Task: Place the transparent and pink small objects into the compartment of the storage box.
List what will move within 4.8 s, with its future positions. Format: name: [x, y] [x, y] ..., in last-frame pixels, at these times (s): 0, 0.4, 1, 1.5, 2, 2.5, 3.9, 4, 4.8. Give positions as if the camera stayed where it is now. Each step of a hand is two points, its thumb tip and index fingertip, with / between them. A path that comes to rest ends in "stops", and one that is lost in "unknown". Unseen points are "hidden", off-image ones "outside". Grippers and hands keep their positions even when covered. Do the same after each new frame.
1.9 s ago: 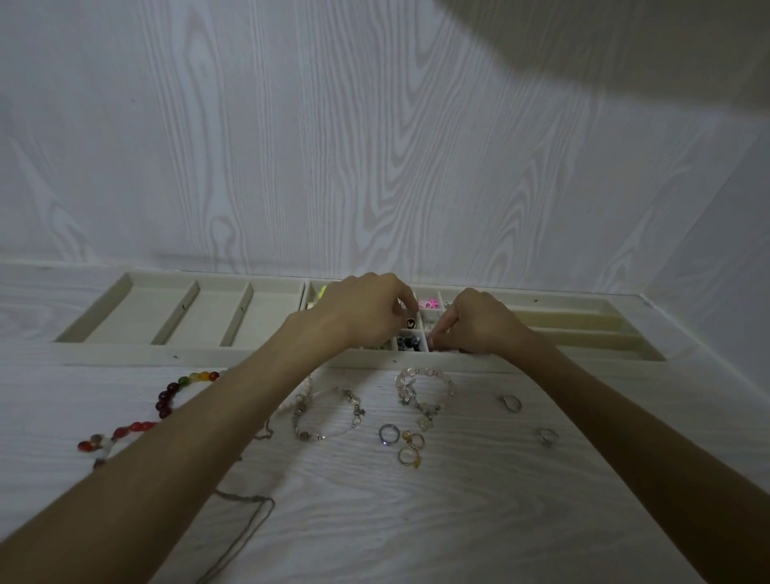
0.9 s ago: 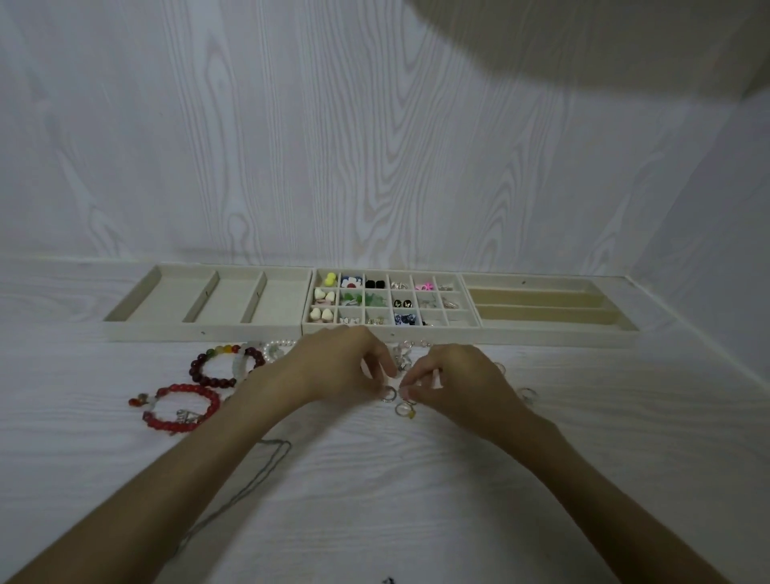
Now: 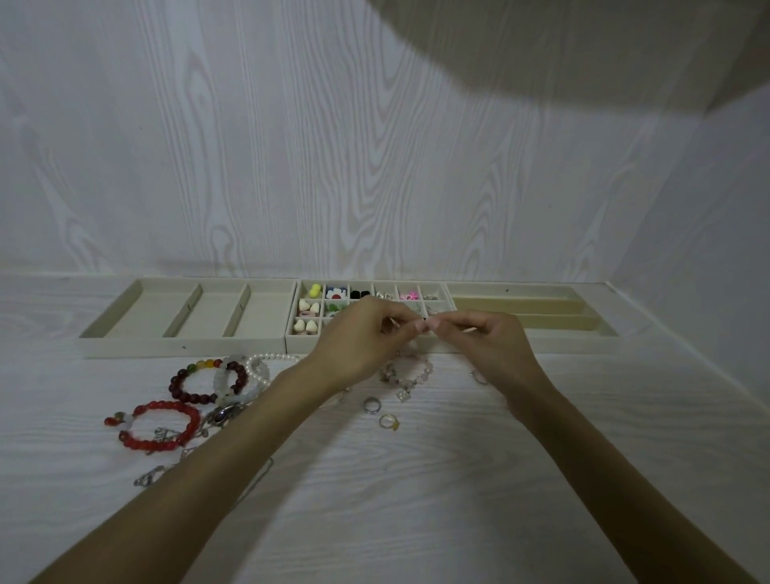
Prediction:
small gold ring with dark stone: [427, 323] [425, 304] [419, 329] [417, 331] [415, 328] [418, 331] [411, 332] stops
gold ring: [389, 421] [389, 421] [389, 421] [389, 421] [389, 421] [389, 421] [389, 421] [389, 421] [459, 370]
left hand: [425, 321]/[431, 327] [408, 307]/[422, 305] [376, 317]/[388, 311] [381, 312]/[396, 307] [400, 302]/[426, 316] [408, 320]/[414, 331] [372, 354]/[395, 355] [362, 384]/[389, 379] [378, 396]/[379, 395]
right hand: [429, 318]/[425, 315] [428, 299]/[428, 298] [413, 328]/[417, 327] [418, 320]/[418, 323] [451, 307]/[414, 317] [445, 315]/[407, 325] [439, 384]/[421, 367] [419, 417]/[398, 392] [458, 378]/[451, 368]

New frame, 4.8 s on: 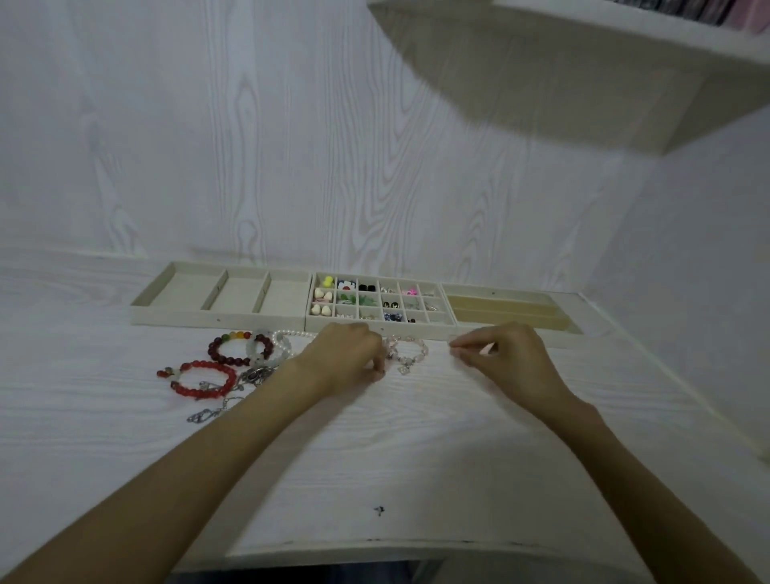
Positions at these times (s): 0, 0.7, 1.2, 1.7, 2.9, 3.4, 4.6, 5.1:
gold ring: [452, 346] [437, 317] [439, 322] [439, 321] hidden hidden hidden hidden
thin pinkish ring: [467, 360] [467, 360] [467, 360] [467, 360] [467, 360] [467, 360] [465, 354] [457, 304]
left hand: [385, 365]/[385, 366] [385, 308]/[386, 311] [388, 305]/[387, 310] [387, 305]/[385, 308] [439, 322]/[450, 327] [444, 284]/[452, 290] [415, 326]/[414, 337] [454, 298]/[454, 306]
right hand: [452, 351]/[446, 343] [437, 318]/[433, 317] [446, 304]/[435, 319] [448, 300]/[438, 318] [503, 326]/[489, 333] [470, 345]/[466, 340] [469, 353]/[475, 371] [459, 303]/[458, 313]

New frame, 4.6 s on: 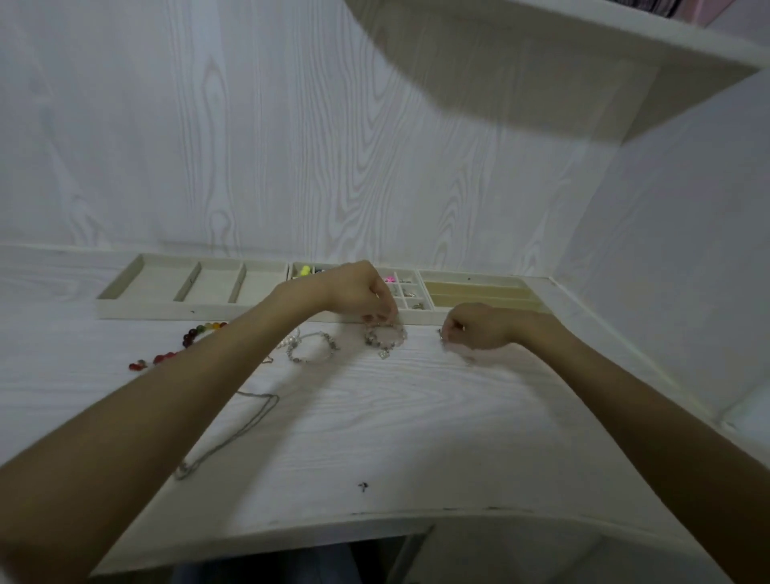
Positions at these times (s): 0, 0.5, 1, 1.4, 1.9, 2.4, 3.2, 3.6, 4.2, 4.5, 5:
thin pinkish ring: [443, 336] [434, 288] [441, 249] [427, 255] [424, 289] hidden hidden hidden hidden hidden hidden
thin clear-stone ring: [468, 360] [468, 360] [468, 360] [468, 360] [468, 360] [468, 360] [437, 259] [413, 259] hidden hidden hidden
left hand: [393, 310]/[393, 321] [430, 283]/[430, 291] [438, 255]/[438, 255] [426, 260]/[421, 261] [420, 288]/[420, 286] [426, 297]/[424, 296] [415, 238]/[421, 251] [418, 252]/[412, 253] [423, 293]/[423, 294] [423, 295]/[423, 296] [410, 282]/[414, 282]
right hand: [446, 336]/[452, 352] [436, 288]/[435, 298] [446, 249]/[443, 260] [431, 258]/[430, 273] [457, 285]/[452, 294] [476, 340]/[463, 340] [439, 260]/[439, 254] [417, 255]/[414, 252] [476, 285]/[470, 277] [479, 288]/[472, 277] [474, 274]/[466, 266]

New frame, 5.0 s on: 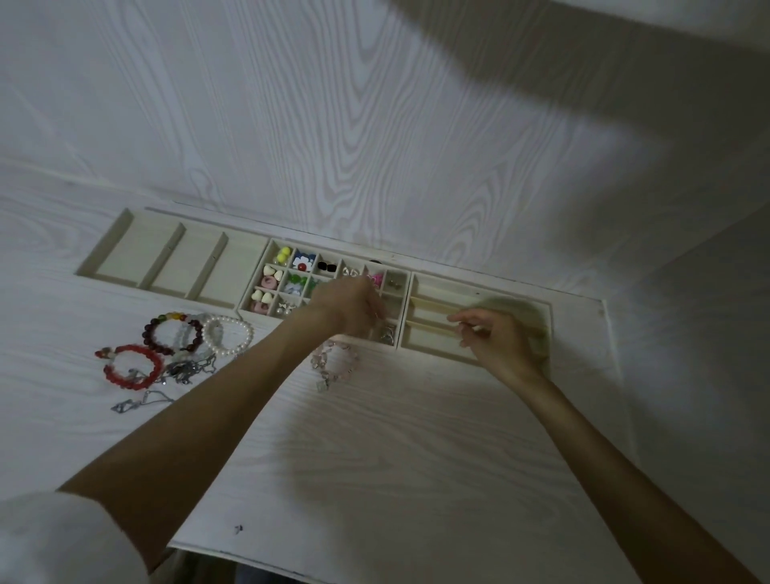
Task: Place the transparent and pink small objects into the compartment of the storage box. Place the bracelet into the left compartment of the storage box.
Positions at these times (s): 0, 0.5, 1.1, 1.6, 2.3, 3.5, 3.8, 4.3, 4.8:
pale pink crystal charm bracelet: [334, 360] [334, 360] [334, 360] [334, 360] [334, 360] [334, 360] [334, 360] [334, 360] [314, 407]
left hand: [375, 317]/[387, 310] [391, 391]/[384, 322] [384, 380]/[385, 333] [384, 382]/[381, 334] [379, 371]/[383, 346] [365, 351]/[374, 334] [315, 347]/[323, 329] [242, 409]/[263, 357] [314, 451]/[335, 402]
right hand: [461, 321]/[446, 318] [408, 306]/[377, 316] [397, 310]/[376, 321] [396, 313]/[382, 329] [401, 313]/[381, 328] [407, 301]/[391, 305] [432, 348]/[417, 351] [342, 408]/[326, 362] [327, 394]/[312, 402]

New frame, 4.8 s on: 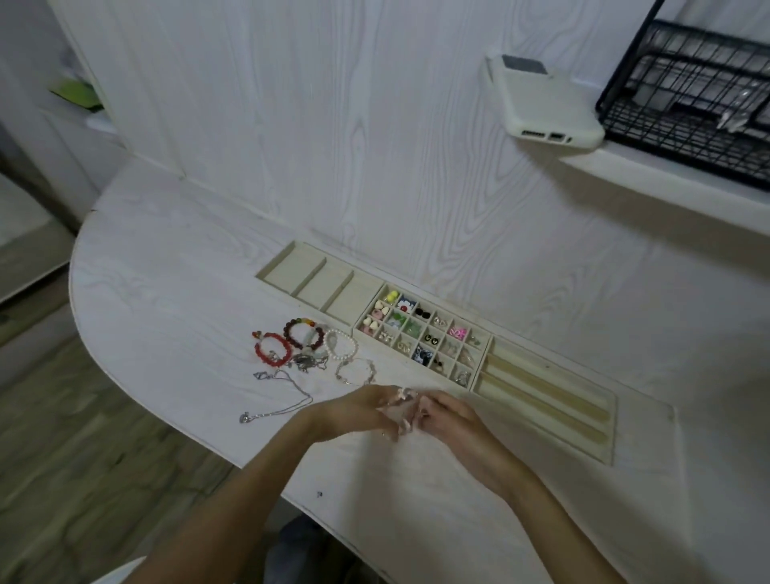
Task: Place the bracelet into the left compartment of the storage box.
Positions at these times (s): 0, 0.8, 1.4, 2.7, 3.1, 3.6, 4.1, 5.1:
pale pink crystal charm bracelet: [405, 409] [301, 304] [289, 244] [304, 259] stops
white pearl bracelet: [340, 344] [340, 344] [340, 344] [340, 344] [340, 344] [340, 344] [340, 344] [322, 346]
left hand: [404, 438]/[421, 411] [301, 278]/[315, 297] [271, 236]/[283, 241] [265, 265]/[284, 254] [262, 273]/[278, 265] [263, 280]/[280, 268] [265, 264]/[283, 258] [302, 357]/[308, 351]
right hand: [421, 400]/[406, 404] [341, 291]/[317, 299] [294, 238]/[287, 241] [317, 272]/[315, 248] [316, 285]/[305, 270] [313, 269]/[302, 253] [337, 289]/[325, 272] [352, 379]/[346, 362]

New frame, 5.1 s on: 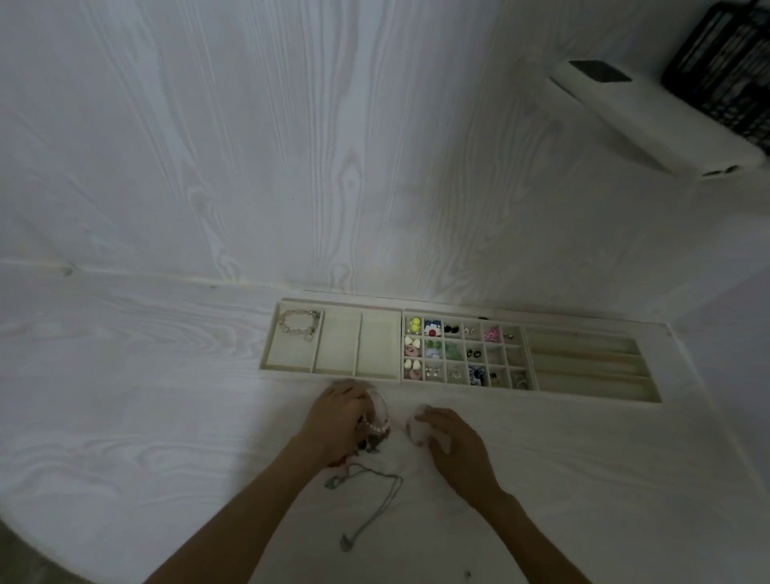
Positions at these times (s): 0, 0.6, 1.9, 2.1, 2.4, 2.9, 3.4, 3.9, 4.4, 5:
silver charm bangle: [420, 429] [436, 443] [292, 350] [292, 350] [286, 350] [294, 354] [290, 352] stops
left hand: [365, 437]/[367, 426] [372, 437]/[375, 428] [270, 346]/[277, 350] [274, 348]/[275, 350] [265, 338]/[261, 325] [260, 350]/[259, 357] [274, 375]/[272, 384] [266, 372]/[255, 383] [260, 385]/[276, 367] [339, 424]/[366, 411]
right hand: [431, 435]/[416, 420] [450, 433]/[454, 429] [301, 341]/[295, 333] [301, 339]/[293, 332] [299, 333]/[293, 333] [332, 357]/[309, 347] [318, 365]/[303, 372] [331, 378]/[309, 372] [331, 360]/[311, 356] [371, 446]/[374, 443]

